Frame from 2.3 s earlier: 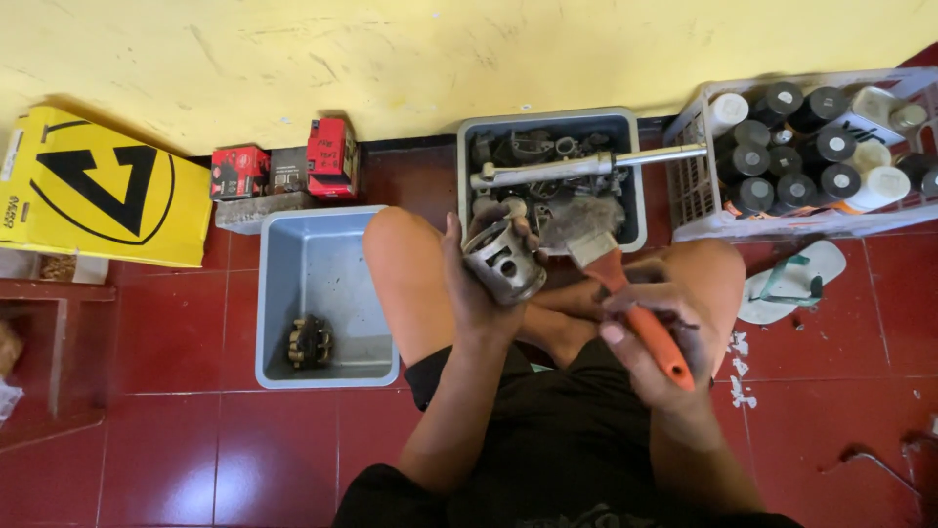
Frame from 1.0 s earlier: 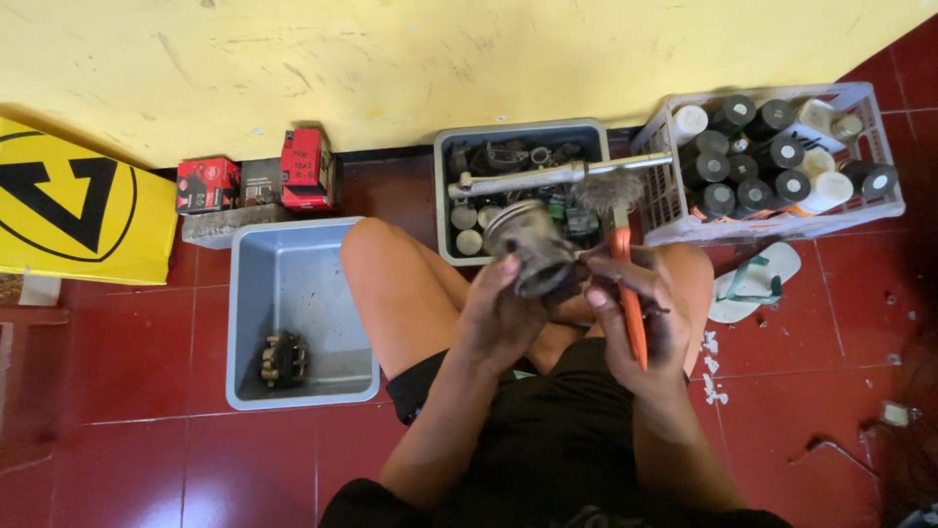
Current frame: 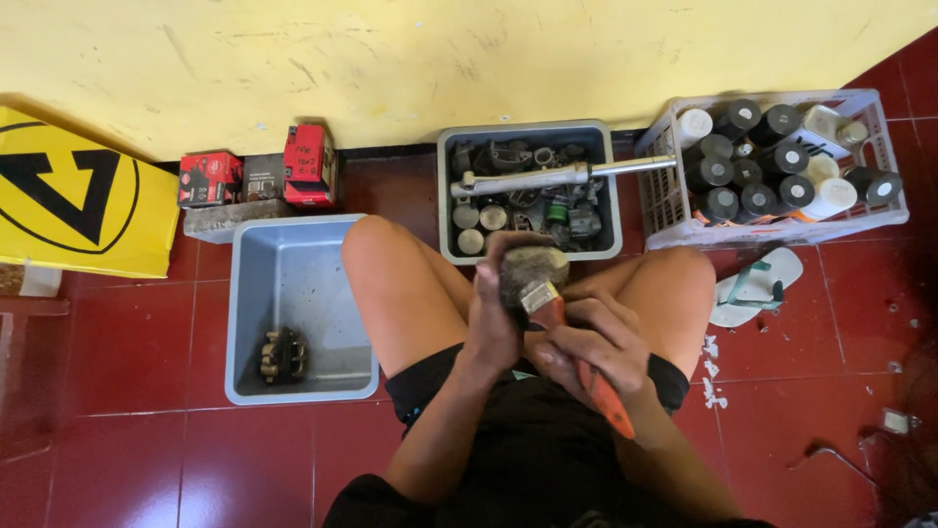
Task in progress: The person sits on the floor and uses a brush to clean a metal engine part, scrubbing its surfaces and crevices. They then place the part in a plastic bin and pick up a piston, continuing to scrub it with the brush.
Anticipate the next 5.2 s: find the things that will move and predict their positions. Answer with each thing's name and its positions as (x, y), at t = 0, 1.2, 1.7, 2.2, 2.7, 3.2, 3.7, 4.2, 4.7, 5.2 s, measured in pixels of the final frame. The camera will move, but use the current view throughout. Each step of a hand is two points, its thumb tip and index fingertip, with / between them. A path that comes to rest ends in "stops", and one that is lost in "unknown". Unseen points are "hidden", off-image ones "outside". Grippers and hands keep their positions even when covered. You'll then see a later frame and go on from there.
metal piston: (528, 276) (535, 295) (543, 296) (544, 294) (534, 290) (500, 288) (523, 313) (473, 305) (454, 283) (520, 317)
orange-handled paintbrush: (564, 334) (610, 313) (584, 323) (602, 297) (633, 276) (649, 260) (583, 268) (562, 281) (543, 284) (574, 279)
left hand: (477, 256)/(542, 231) (571, 306)/(551, 258) (570, 306)/(557, 260) (577, 309)/(559, 260) (571, 305)/(549, 252) (477, 275)/(524, 241) (532, 340)/(548, 260) (437, 288)/(494, 252) (410, 262)/(465, 233) (536, 346)/(548, 252)
right hand: (543, 348)/(547, 339) (575, 311)/(576, 298) (547, 311)/(563, 308) (559, 297)/(571, 297) (589, 267)/(608, 273) (642, 263)/(662, 255) (604, 281)/(593, 266) (562, 304)/(577, 289) (554, 304)/(558, 289) (603, 295)/(606, 285)

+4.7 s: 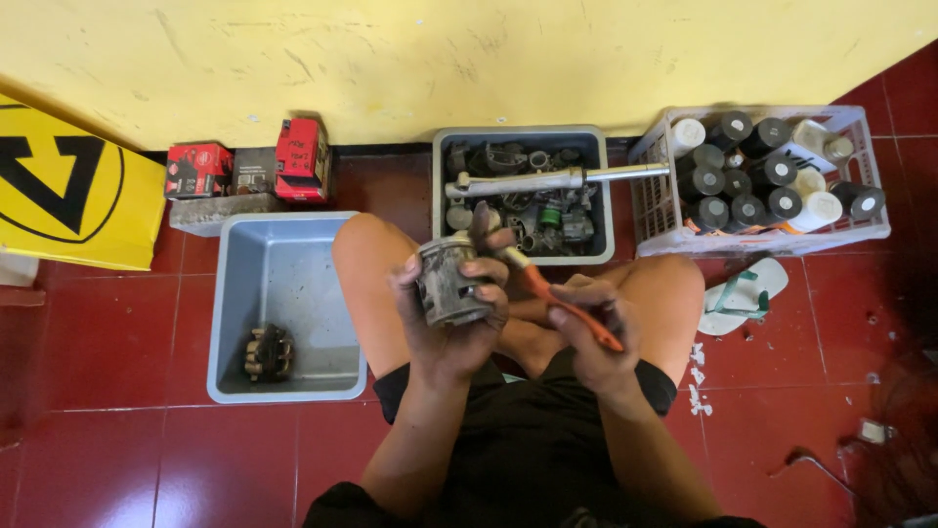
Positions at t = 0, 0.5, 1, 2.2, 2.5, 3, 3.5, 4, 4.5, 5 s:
metal piston: (451, 282) (518, 318) (424, 285) (520, 288) (480, 246) (484, 277) (478, 297) (481, 284) (519, 303) (485, 309)
orange-handled paintbrush: (541, 286) (571, 282) (637, 281) (587, 319) (636, 286) (660, 295) (652, 298) (653, 298) (606, 357) (667, 277)
left hand: (408, 259)/(465, 231) (533, 348)/(546, 254) (406, 309)/(441, 216) (555, 305)/(528, 216) (484, 247)/(465, 199) (465, 269)/(488, 219) (470, 295)/(478, 216) (464, 318)/(484, 214) (496, 268)/(531, 270) (439, 270)/(483, 239)
right hand: (552, 306)/(556, 291) (599, 298)/(602, 288) (670, 325)/(670, 311) (600, 328)/(605, 326) (665, 314)/(655, 279) (697, 294)/(683, 288) (683, 298)/(672, 296) (689, 300)/(675, 294) (628, 361)/(619, 355) (684, 280)/(684, 287)

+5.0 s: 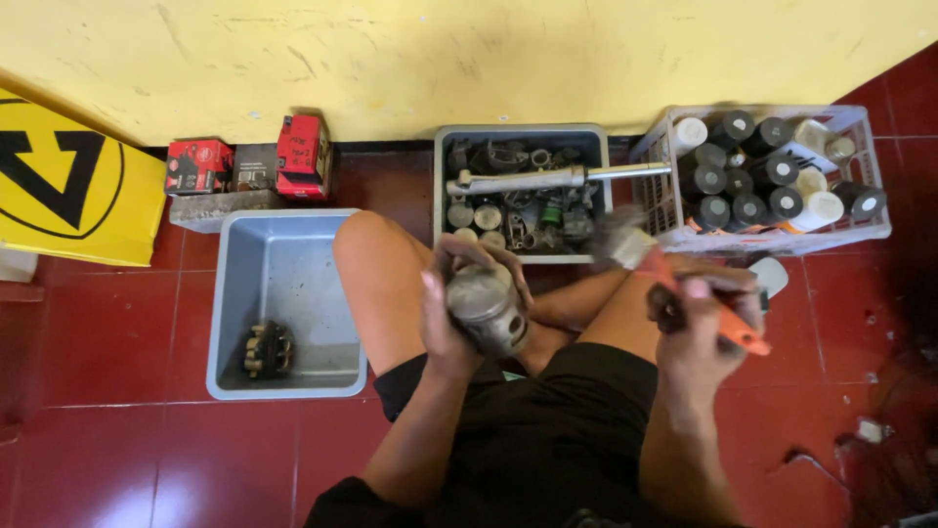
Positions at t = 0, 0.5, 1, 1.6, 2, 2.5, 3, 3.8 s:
metal piston: (488, 308) (511, 273) (554, 304) (521, 288) (542, 292) (518, 263) (516, 276) (530, 280)
orange-handled paintbrush: (670, 279) (646, 284) (612, 303) (587, 366) (622, 372) (668, 299) (641, 313) (654, 303)
left hand: (443, 268)/(487, 239) (550, 300)/(508, 216) (578, 328)/(551, 228) (562, 299)/(489, 198) (563, 306)/(551, 228) (481, 245)/(526, 217) (488, 248)/(520, 214) (504, 260)/(519, 210)
right hand: (687, 281)/(687, 289) (681, 316)/(675, 295) (613, 335)/(629, 306) (585, 392)/(574, 378) (610, 369)/(607, 364) (678, 300)/(679, 298) (653, 319)/(643, 288) (666, 315)/(654, 290)

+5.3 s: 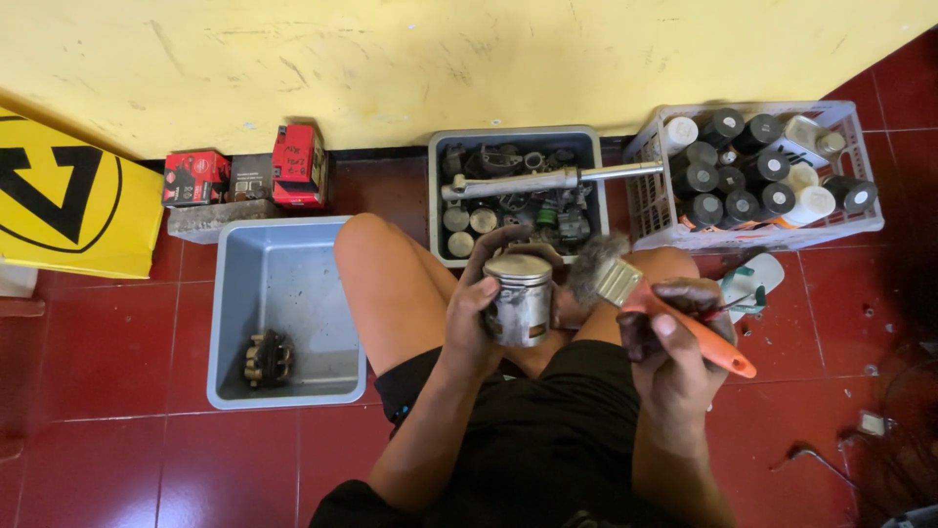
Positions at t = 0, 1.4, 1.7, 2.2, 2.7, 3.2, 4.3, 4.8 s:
metal piston: (519, 299) (528, 308) (529, 311) (530, 309) (533, 298) (536, 298) (536, 298) (536, 285)
orange-handled paintbrush: (652, 305) (547, 262) (546, 261) (540, 261) (533, 248) (530, 245) (535, 242) (527, 234)
thin metal pick tool: (728, 304) (579, 316) (573, 315) (568, 317) (564, 293) (565, 292) (574, 286) (572, 272)
left hand: (491, 282)/(523, 229) (516, 290)/(534, 250) (523, 297)/(535, 257) (536, 304)/(539, 263) (518, 265)/(518, 229) (527, 265)/(521, 216) (534, 286)/(530, 232) (542, 280)/(527, 224)
right hand: (661, 318)/(665, 293) (592, 331)/(580, 282) (575, 336)/(582, 316) (574, 333)/(579, 326) (558, 291)/(560, 282) (570, 298)/(566, 285) (578, 290)/(576, 280) (568, 279)/(569, 275)

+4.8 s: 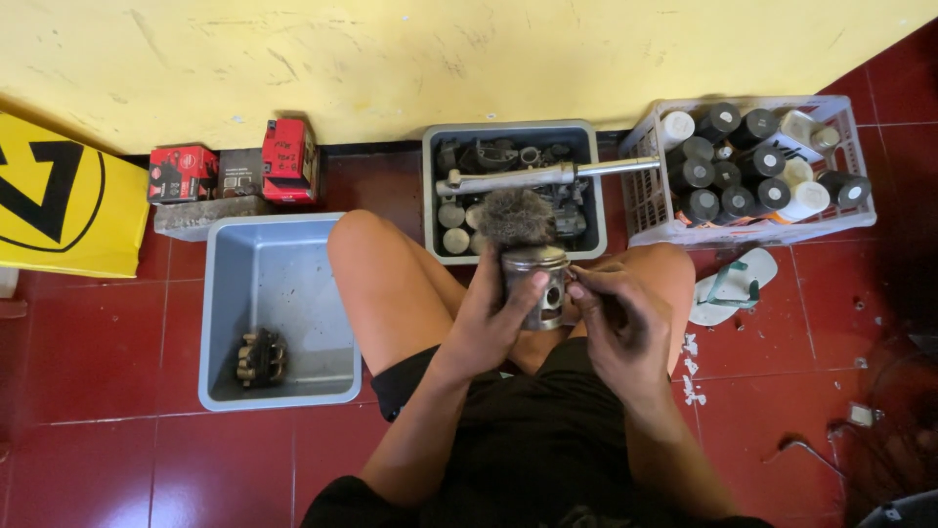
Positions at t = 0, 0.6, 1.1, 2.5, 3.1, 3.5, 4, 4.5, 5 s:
metal piston: (535, 286) (532, 276) (523, 264) (533, 259) (534, 272) (508, 236) (492, 201) (481, 193) (481, 191)
orange-handled paintbrush: (526, 235) (522, 224) (512, 212) (515, 212) (534, 223) (496, 205) (463, 180) (501, 187) (508, 179)
thin metal pick tool: (573, 274) (563, 255) (559, 262) (569, 257) (572, 260) (548, 223) (527, 176) (538, 168) (556, 166)
left hand: (542, 281)/(525, 223) (542, 271)/(522, 216) (530, 268)/(521, 219) (566, 274)/(531, 233) (561, 291)/(541, 236) (553, 250)/(513, 218) (520, 204)/(474, 185) (487, 172)/(482, 170) (451, 164)/(495, 163)
right hand: (568, 281)/(570, 277) (564, 262)/(562, 251) (565, 272)/(562, 262) (576, 264)/(573, 258) (571, 267)/(566, 264) (555, 236)/(552, 230) (513, 188)/(514, 184) (516, 165)/(534, 147) (556, 171)/(549, 160)

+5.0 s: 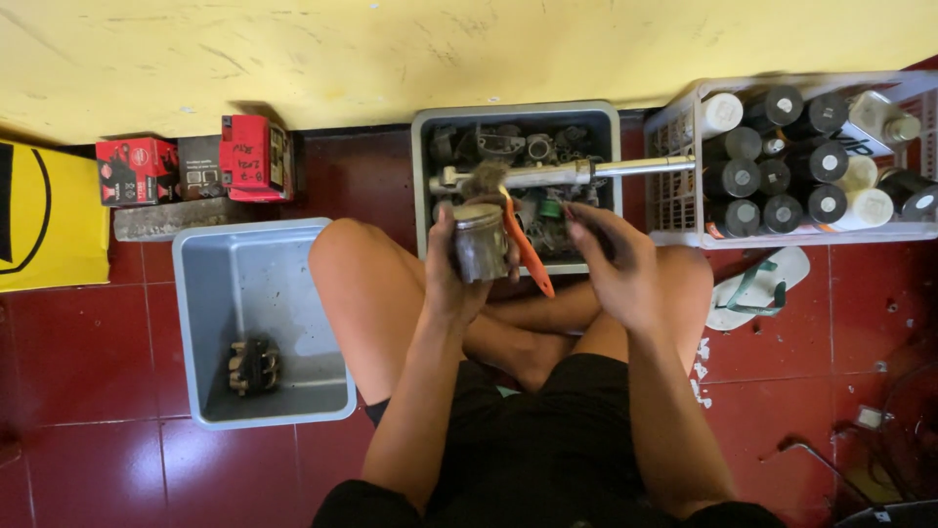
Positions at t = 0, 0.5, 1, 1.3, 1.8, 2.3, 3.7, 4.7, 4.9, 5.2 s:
metal piston: (481, 242) (496, 270) (503, 311) (516, 350) (519, 357) (530, 381) (505, 349) (502, 360) (496, 375) (490, 390)
orange-handled paintbrush: (513, 227) (541, 247) (555, 291) (574, 345) (539, 310) (505, 303) (723, 379) (724, 396) (724, 411) (707, 423)
thin metal pick tool: (573, 220) (548, 267) (562, 314) (565, 355) (580, 371) (577, 393) hidden hidden hidden hidden
left hand: (444, 211)/(498, 203) (452, 216)/(528, 225) (466, 269)/(544, 252) (480, 295)/(569, 296) (480, 318)/(560, 303) (484, 363)/(530, 305) (456, 332)/(506, 272) (449, 340)/(495, 278) (449, 357)/(500, 282) (440, 370)/(500, 291)
right hand: (573, 227)/(565, 210) (574, 287)/(563, 260) (602, 322)/(589, 322) (605, 356)/(587, 354) (624, 391)/(604, 383) (634, 416)/(606, 408) (742, 401)/(774, 414) (703, 381)/(731, 372) (705, 399)/(733, 379) (686, 407)/(714, 394)

